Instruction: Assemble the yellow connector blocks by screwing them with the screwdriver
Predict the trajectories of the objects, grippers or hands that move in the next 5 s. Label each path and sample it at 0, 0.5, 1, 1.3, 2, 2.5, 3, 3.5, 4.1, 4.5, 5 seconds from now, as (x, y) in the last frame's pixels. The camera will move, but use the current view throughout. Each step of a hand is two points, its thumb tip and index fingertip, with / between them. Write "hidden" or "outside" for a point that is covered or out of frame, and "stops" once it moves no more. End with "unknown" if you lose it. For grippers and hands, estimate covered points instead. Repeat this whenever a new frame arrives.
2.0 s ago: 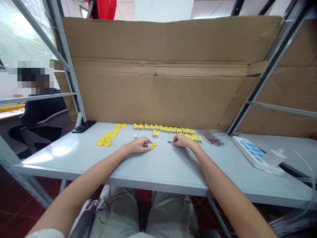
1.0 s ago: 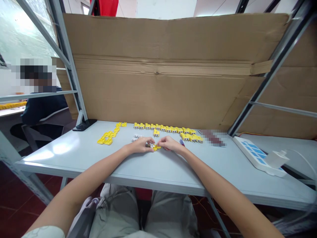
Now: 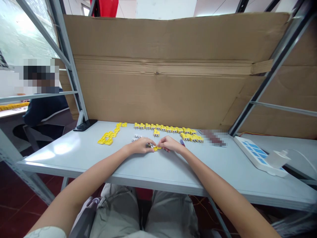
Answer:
small screwdriver with red and blue handle: (183, 144) (183, 144) (184, 146) (184, 147) (183, 139) (175, 132) (174, 131) (166, 133) stops
right hand: (159, 147)/(159, 148) (160, 147)/(160, 148) (164, 142)/(163, 142) (184, 143)/(184, 139) (181, 137)/(180, 132) (177, 128)/(178, 123) (175, 127)/(179, 122) (166, 129)/(170, 125) stops

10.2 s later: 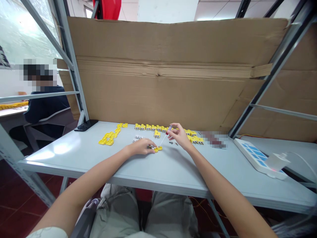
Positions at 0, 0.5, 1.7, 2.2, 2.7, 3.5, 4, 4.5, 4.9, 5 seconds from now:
right hand: (166, 130)/(170, 127) (167, 130)/(171, 126) (167, 130)/(171, 125) (166, 130)/(169, 125) (165, 131)/(167, 124) (163, 132)/(167, 124) (162, 133)/(164, 123) (163, 131)/(164, 125) stops

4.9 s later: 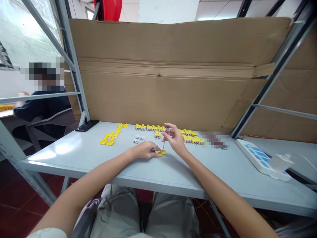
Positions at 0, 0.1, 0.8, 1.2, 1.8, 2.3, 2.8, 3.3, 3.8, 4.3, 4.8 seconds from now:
small screwdriver with red and blue handle: (165, 138) (165, 138) (165, 138) (165, 137) (165, 137) (166, 137) (166, 137) (165, 137) (165, 137) (169, 134) (179, 134)
right hand: (163, 132)/(164, 125) (166, 130)/(163, 126) (167, 129)/(165, 125) (166, 129)/(165, 124) (167, 129)/(165, 125) (165, 131)/(166, 126) (165, 130)/(166, 127) (164, 130)/(164, 126) (165, 129)/(164, 125) (170, 127)/(171, 124) (177, 126)/(178, 125)

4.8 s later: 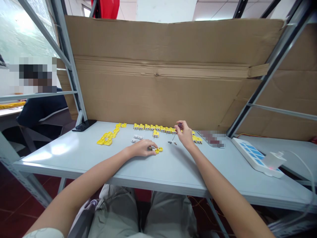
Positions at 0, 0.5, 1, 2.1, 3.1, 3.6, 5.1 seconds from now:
small screwdriver with red and blue handle: (176, 133) (176, 133) (176, 133) (165, 136) stops
right hand: (175, 125)/(176, 124) (174, 126)/(174, 125) (174, 125)/(176, 124) (166, 127)/(169, 126) stops

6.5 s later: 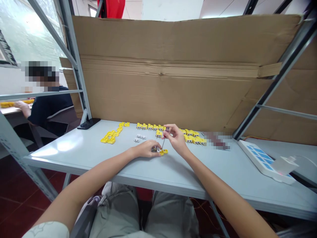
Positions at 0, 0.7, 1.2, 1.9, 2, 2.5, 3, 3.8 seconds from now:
small screwdriver with red and blue handle: (165, 137) (164, 137) (165, 136) (165, 137) (166, 137) (184, 139) (185, 147) (185, 147)
left hand: (161, 156)/(161, 151) (161, 156)/(161, 151) (161, 156)/(161, 151) (160, 156)/(161, 151) (161, 156)/(161, 151) (160, 156)/(160, 149) (160, 151)/(160, 148) (136, 127)/(134, 126)
right hand: (163, 131)/(164, 127) (166, 128)/(164, 125) (165, 129)/(163, 125) (165, 130)/(165, 126) (164, 131)/(167, 128) (178, 130)/(179, 127) (183, 143)/(181, 141) (182, 140)/(180, 138)

